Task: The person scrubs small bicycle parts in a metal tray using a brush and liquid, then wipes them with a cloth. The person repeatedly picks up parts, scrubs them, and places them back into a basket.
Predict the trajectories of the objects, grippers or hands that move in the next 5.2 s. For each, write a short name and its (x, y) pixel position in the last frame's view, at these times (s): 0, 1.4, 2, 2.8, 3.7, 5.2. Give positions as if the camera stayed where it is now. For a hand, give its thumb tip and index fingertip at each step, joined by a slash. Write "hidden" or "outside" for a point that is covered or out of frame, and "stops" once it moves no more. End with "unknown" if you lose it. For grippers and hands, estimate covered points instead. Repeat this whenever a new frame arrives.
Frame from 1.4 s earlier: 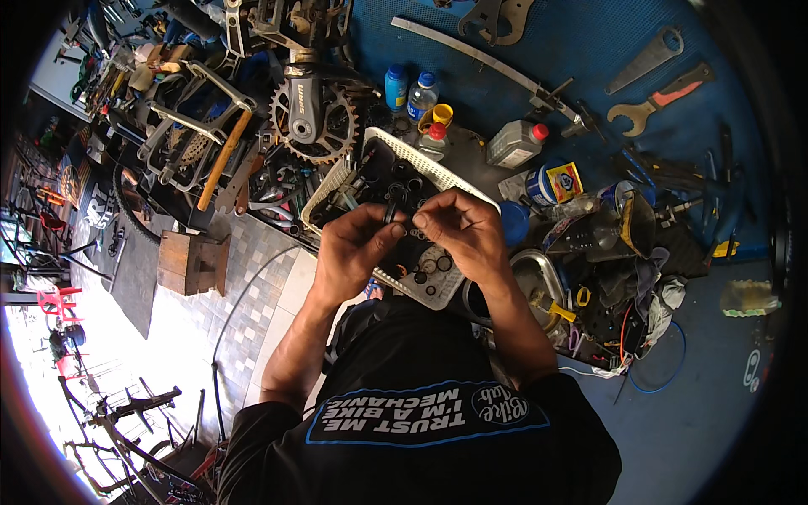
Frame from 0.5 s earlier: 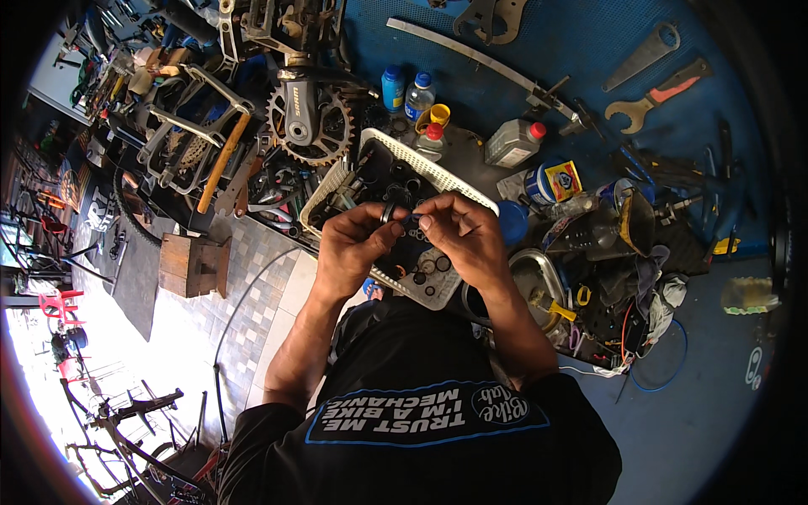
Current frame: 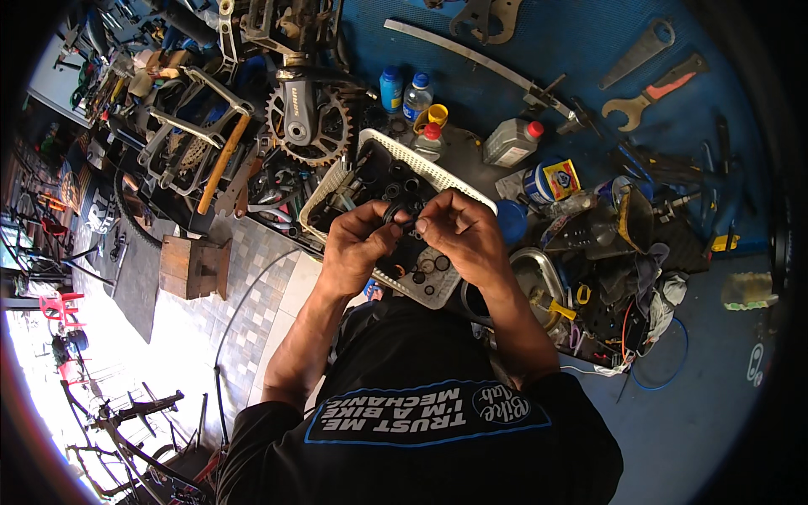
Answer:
black metal spacer ring: (393, 213) (384, 212) (389, 216) (396, 222) (387, 219) (382, 196)
left hand: (396, 228)/(404, 219) (392, 224)/(396, 218) (398, 230)/(400, 220) (401, 224)/(413, 229) (410, 228)/(405, 232) (370, 215)/(383, 201)

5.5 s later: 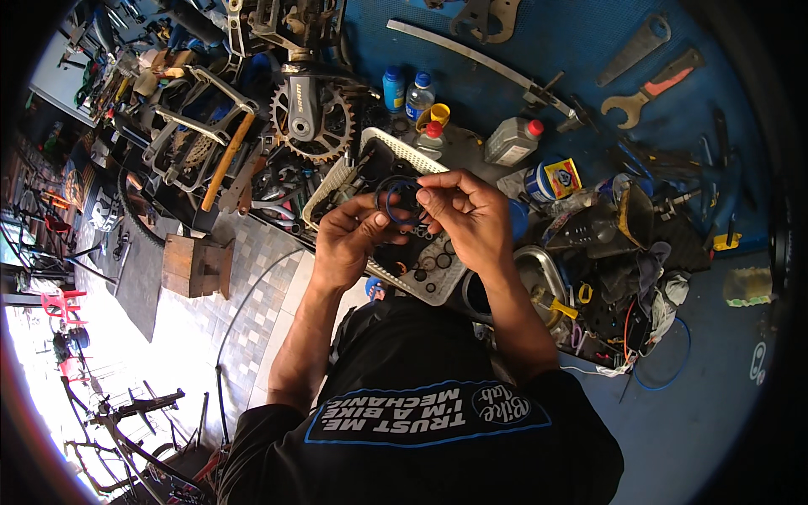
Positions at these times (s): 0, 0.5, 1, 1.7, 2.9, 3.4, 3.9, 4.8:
left hand: (381, 213)/(393, 199) (386, 216)/(398, 201) (385, 215)/(398, 199) (376, 211)/(391, 200) (410, 222)/(409, 214) (390, 212)/(407, 212) (391, 213)/(407, 213) (381, 208)/(405, 211)
right hand: (422, 194)/(421, 184) (414, 193)/(419, 180) (410, 191)/(416, 180) (410, 196)/(406, 195) (418, 198)/(414, 199) (420, 201)/(417, 203) (426, 203)/(416, 202) (422, 217)/(419, 207)

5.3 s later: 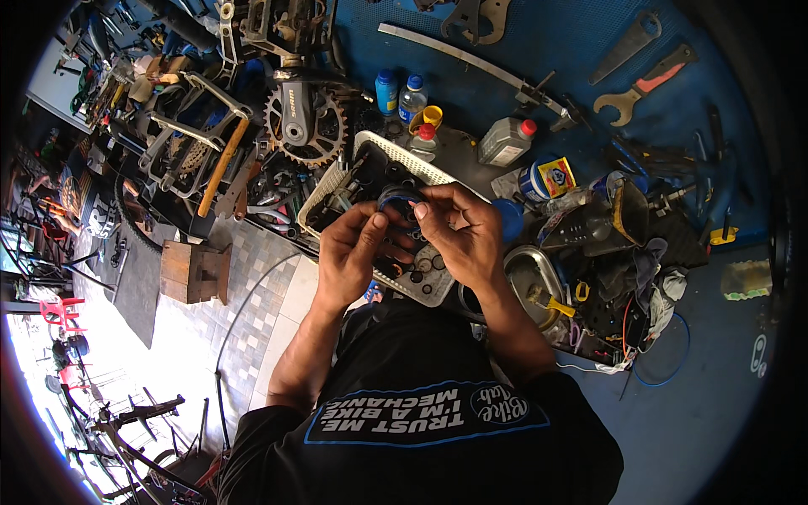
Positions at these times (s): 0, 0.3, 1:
left hand: (378, 216)/(396, 218) (382, 217)/(395, 209) (383, 199)/(399, 203)

